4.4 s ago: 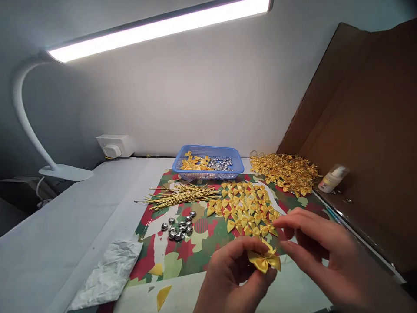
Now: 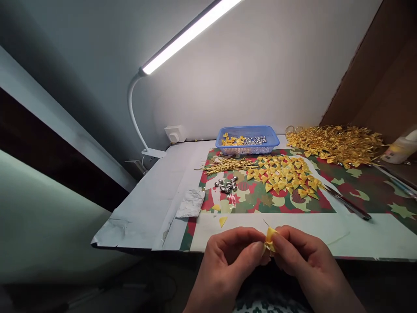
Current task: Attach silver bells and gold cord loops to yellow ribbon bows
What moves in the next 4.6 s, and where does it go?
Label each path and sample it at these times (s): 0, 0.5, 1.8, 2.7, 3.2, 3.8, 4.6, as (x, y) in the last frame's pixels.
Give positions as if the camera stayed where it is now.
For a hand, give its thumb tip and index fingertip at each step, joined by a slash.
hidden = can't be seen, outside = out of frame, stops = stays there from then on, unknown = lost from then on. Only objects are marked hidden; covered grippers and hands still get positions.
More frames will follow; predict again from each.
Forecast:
yellow ribbon bow: (270, 241) (249, 223) (267, 235) (267, 242) (267, 243) (267, 245) (267, 249)
needle with yellow thread: (267, 223) (276, 220) (277, 238) (276, 243) (277, 245) (276, 246) (279, 264)
left hand: (269, 244)/(270, 242) (247, 230)/(242, 226) (261, 233)/(263, 235) (264, 238)/(268, 239) (265, 241)/(270, 246) (263, 243)/(269, 246) (263, 246)/(269, 250)
right hand: (271, 233)/(271, 260) (282, 232)/(275, 213) (281, 240)/(273, 247) (277, 245)/(264, 248) (274, 249)/(265, 250) (275, 248)/(269, 262) (274, 250)/(267, 265)

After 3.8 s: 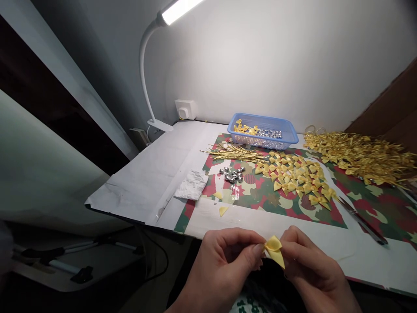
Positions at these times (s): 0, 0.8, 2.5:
needle with yellow thread: (282, 251) (284, 272) (281, 229)
right hand: (281, 253)/(271, 266) (281, 256)/(268, 269) (291, 254)/(278, 253)

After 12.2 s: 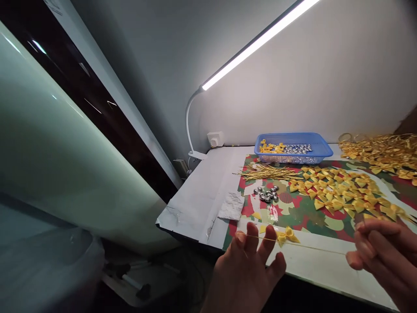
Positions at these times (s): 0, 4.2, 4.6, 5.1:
needle with yellow thread: (313, 248) (319, 281) hidden hidden
left hand: (236, 236)/(231, 244) (284, 302)/(270, 288) (243, 217)/(237, 203) (244, 219)/(238, 204)

